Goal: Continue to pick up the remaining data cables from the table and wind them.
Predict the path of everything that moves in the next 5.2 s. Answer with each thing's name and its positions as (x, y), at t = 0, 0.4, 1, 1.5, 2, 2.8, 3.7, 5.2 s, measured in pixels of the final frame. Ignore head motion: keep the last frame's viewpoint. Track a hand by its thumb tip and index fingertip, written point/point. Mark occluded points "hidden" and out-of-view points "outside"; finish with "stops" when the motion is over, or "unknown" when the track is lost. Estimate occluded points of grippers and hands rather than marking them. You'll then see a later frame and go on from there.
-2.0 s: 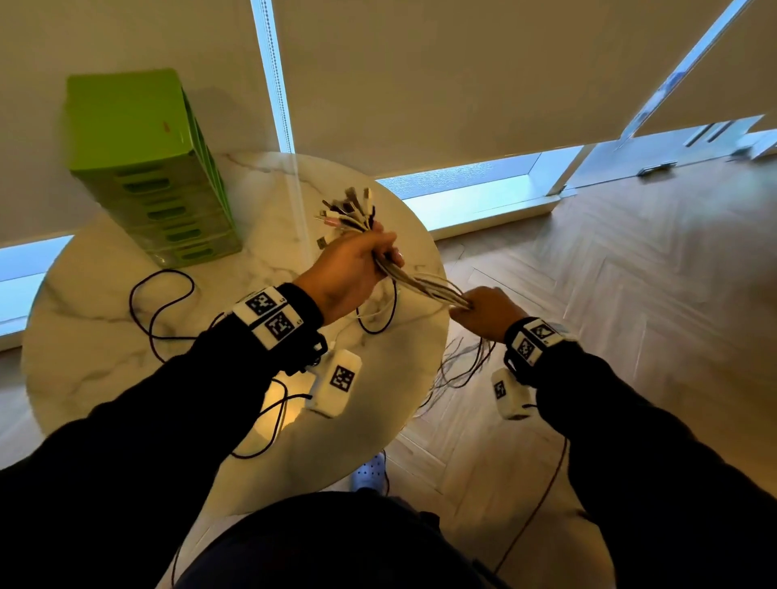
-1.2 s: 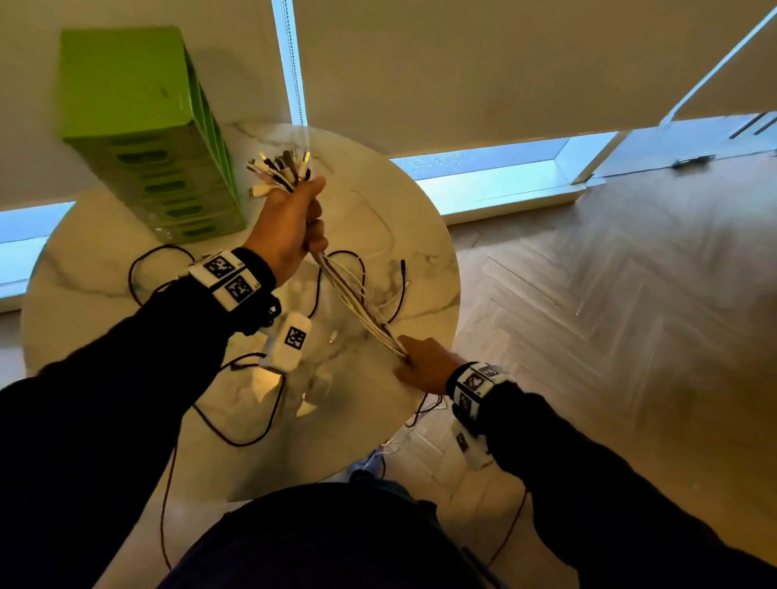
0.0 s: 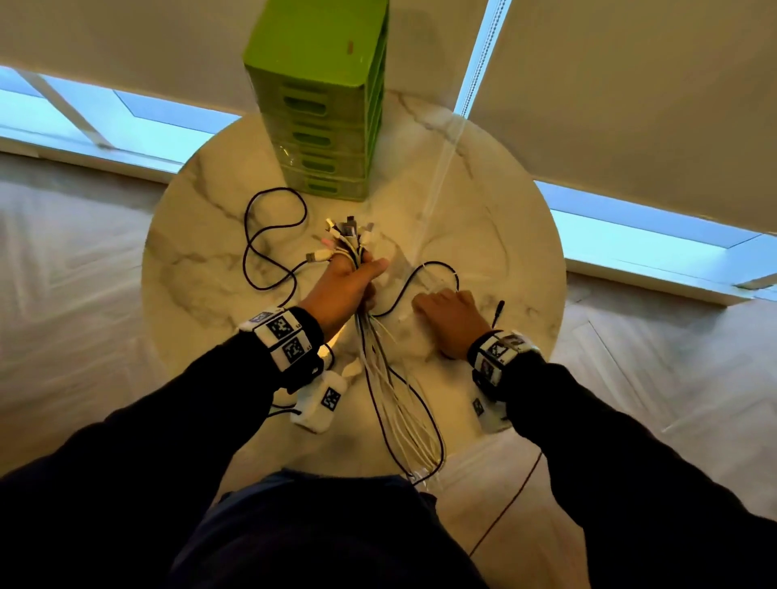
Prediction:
bundle of data cables: (374, 355) (383, 364) (374, 382) (353, 356) (325, 350) (349, 344) (338, 335) (483, 415)
white data cable: (401, 318) (409, 274) (389, 352) (377, 295) (381, 279) (388, 285) (375, 277) (652, 396)
left hand: (383, 262)/(367, 265) (395, 267)/(382, 271) (367, 250)/(390, 296) (322, 216)/(341, 249) (350, 202)/(339, 237) (336, 193)/(354, 234) (345, 185)/(358, 231) (562, 323)/(547, 343)
right hand: (427, 320)/(419, 311) (415, 232)/(414, 230) (371, 292)/(376, 294) (403, 325)/(409, 350) (442, 259)/(446, 290) (399, 304)/(410, 331) (357, 210)/(361, 234) (598, 420)/(651, 401)

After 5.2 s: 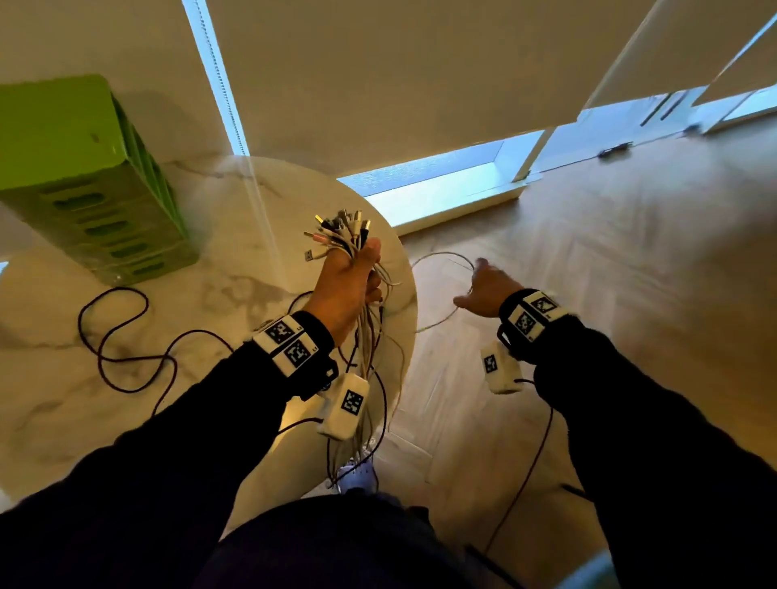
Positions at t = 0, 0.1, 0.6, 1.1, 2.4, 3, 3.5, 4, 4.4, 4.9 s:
bundle of data cables: (368, 334) (384, 338) (399, 337) (390, 327) (379, 337) (392, 318) (372, 293) (402, 279) (409, 320) (431, 314)
white data cable: (459, 256) (461, 296) (471, 263) (417, 353) (403, 335) hidden hidden hidden hidden hidden
left hand: (373, 241)/(371, 258) (398, 248)/(395, 264) (400, 244)/(405, 259) (388, 241)/(390, 255) (381, 265)/(378, 274) (402, 283)/(401, 291) (396, 246)/(390, 238) (422, 247)/(430, 253) (421, 234)/(405, 265) (469, 267)/(462, 296)
right hand: (454, 299)/(475, 267) (457, 323)/(476, 253) (479, 303)/(477, 317) (440, 374)/(397, 332) (478, 307)/(485, 304) (375, 346)/(393, 360) (354, 308)/(371, 321) (384, 288)/(389, 299) (406, 391)/(422, 398) (409, 340)/(424, 290)

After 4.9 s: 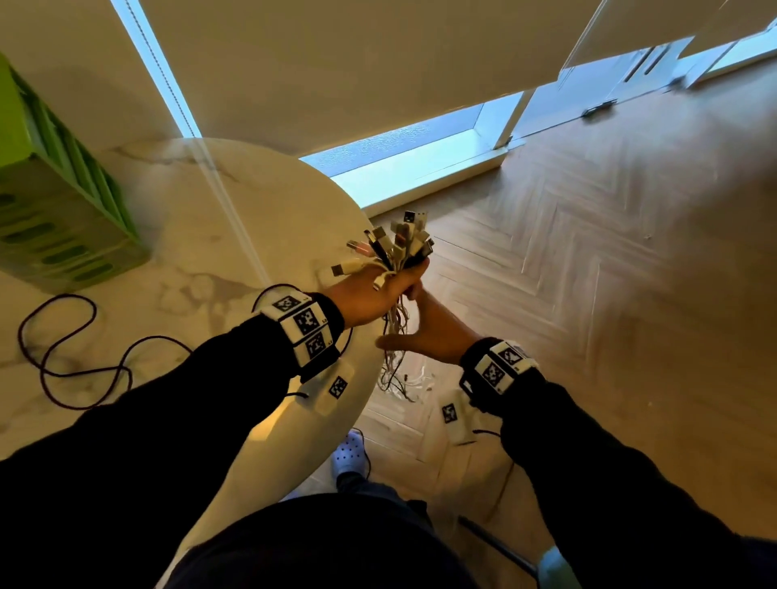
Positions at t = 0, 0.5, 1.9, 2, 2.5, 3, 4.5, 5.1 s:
bundle of data cables: (395, 310) (449, 273) (279, 329) (252, 349) (249, 368) (222, 361) (137, 373) (40, 398)
black data cable: (121, 367) (121, 367) (121, 367) (121, 367) (121, 367) (131, 340) (225, 342) (208, 309)
left hand: (432, 256)/(427, 288) (447, 354)/(452, 325) (266, 278)/(257, 307) (227, 287)/(219, 319) (201, 295)/(198, 324) (199, 289)/(165, 314) (21, 274)/(88, 284) outside
right hand: (375, 336)/(391, 279) (437, 256)/(454, 271) (290, 350)/(303, 352) (259, 387)/(273, 376) (341, 322)/(361, 326) (249, 208)/(252, 224) (32, 278)/(60, 295) (241, 309)/(252, 315)

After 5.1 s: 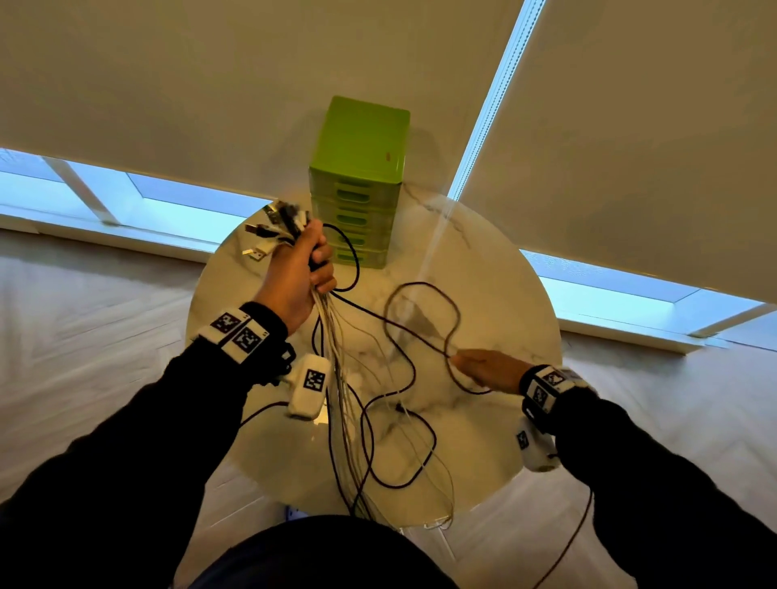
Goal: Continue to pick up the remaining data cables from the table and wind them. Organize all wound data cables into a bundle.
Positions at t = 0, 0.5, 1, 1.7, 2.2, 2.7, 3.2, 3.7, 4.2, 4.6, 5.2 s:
bundle of data cables: (331, 340) (362, 352) (329, 333) (350, 337) (327, 350) (338, 347) (316, 350) (448, 369) (534, 418) (527, 414) (538, 420)
black data cable: (413, 334) (424, 365) (424, 352) (419, 311) (442, 275) (370, 312) (410, 323) (503, 381) (557, 433) (601, 417) (582, 409)
left hand: (317, 222)/(321, 244) (371, 244)/(386, 269) (312, 227)/(317, 245) (345, 236)/(357, 251) (355, 240)/(365, 252) (337, 237)/(353, 269) (326, 235)/(334, 259) (488, 278)/(488, 308) (589, 331)/(583, 359) (579, 322)/(560, 357) (580, 337)/(576, 362)
right hand: (451, 356)/(447, 363) (373, 282)/(359, 277) (434, 357)/(451, 375) (372, 321)/(382, 337) (442, 282)/(448, 292) (373, 321)/(378, 337) (452, 324)/(463, 343) (534, 367)/(532, 390) (532, 457)/(524, 447) (598, 419)/(593, 435) (530, 412)/(524, 381)

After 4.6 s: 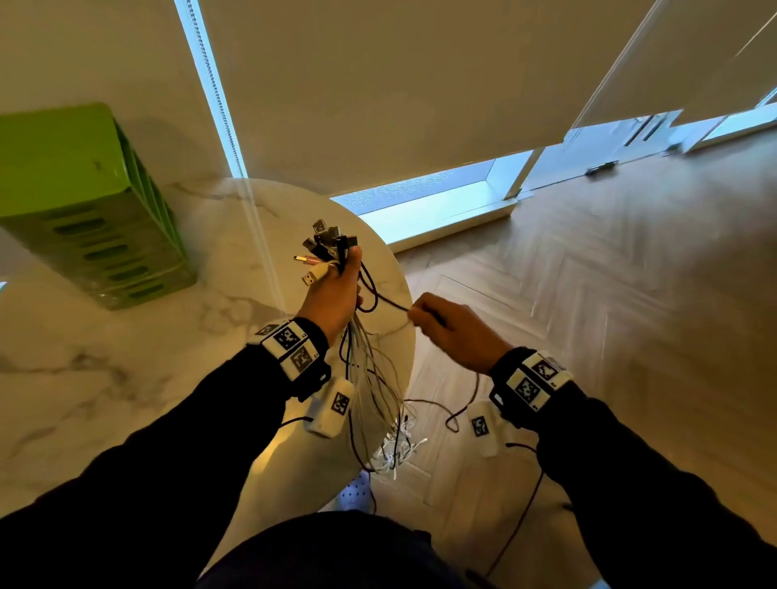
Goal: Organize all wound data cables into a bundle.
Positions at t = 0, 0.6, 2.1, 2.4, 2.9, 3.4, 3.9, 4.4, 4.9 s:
bundle of data cables: (359, 342) (365, 342) (346, 341) (343, 340) (332, 342) (351, 343) (301, 321) (139, 366) outside
black data cable: (407, 310) (397, 310) (370, 249) (407, 294) (361, 288) (401, 338) hidden hidden hidden
left hand: (355, 241)/(362, 278) (361, 254)/(367, 277) (316, 251)/(332, 274) (323, 252)/(331, 276) (300, 251)/(317, 277) (342, 248)/(348, 280) (284, 263)/(300, 282) (232, 394)/(212, 408) outside
right hand: (411, 312)/(416, 325) (369, 338)/(354, 315) (379, 284)/(381, 292) (425, 337)/(430, 305) (368, 293)/(380, 298) (405, 355)/(408, 284) (283, 339)/(292, 334) (26, 361)/(46, 353) outside

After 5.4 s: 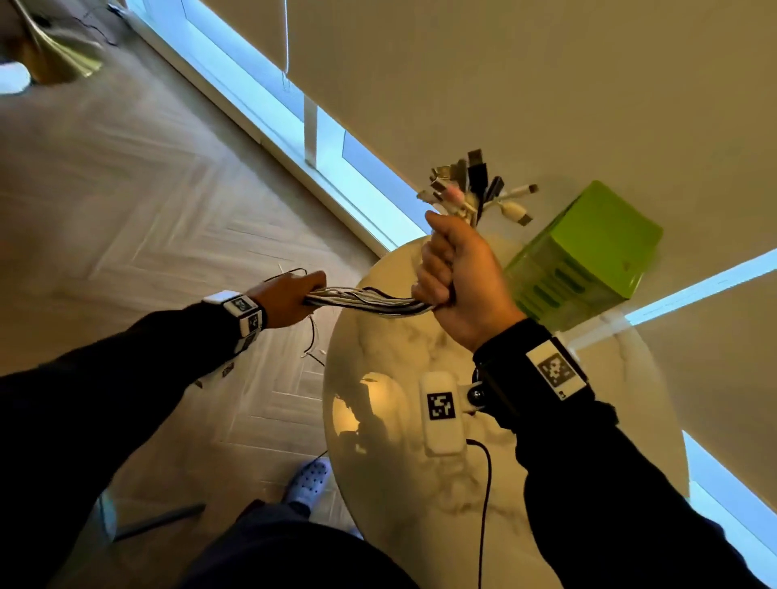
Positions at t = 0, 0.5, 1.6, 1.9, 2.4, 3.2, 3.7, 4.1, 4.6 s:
bundle of data cables: (395, 305) (407, 300) (406, 343) (420, 324) (477, 314) (506, 364) (525, 376) (531, 347) (511, 352)
left hand: (323, 300)/(316, 298) (363, 352)/(357, 326) (431, 207)/(434, 232) (419, 336)/(427, 319) (410, 316)/(428, 318) (498, 338)/(482, 324) (484, 331)/(461, 328) (493, 300)/(497, 292) (505, 311)/(524, 293)
right hand: (428, 221)/(447, 254) (460, 199)/(453, 239) (396, 267)/(414, 295) (427, 235)/(440, 270) (520, 209)/(517, 246) (488, 313)/(494, 344) (492, 347)/(489, 362) (497, 325)/(500, 331) (468, 356)/(477, 339)

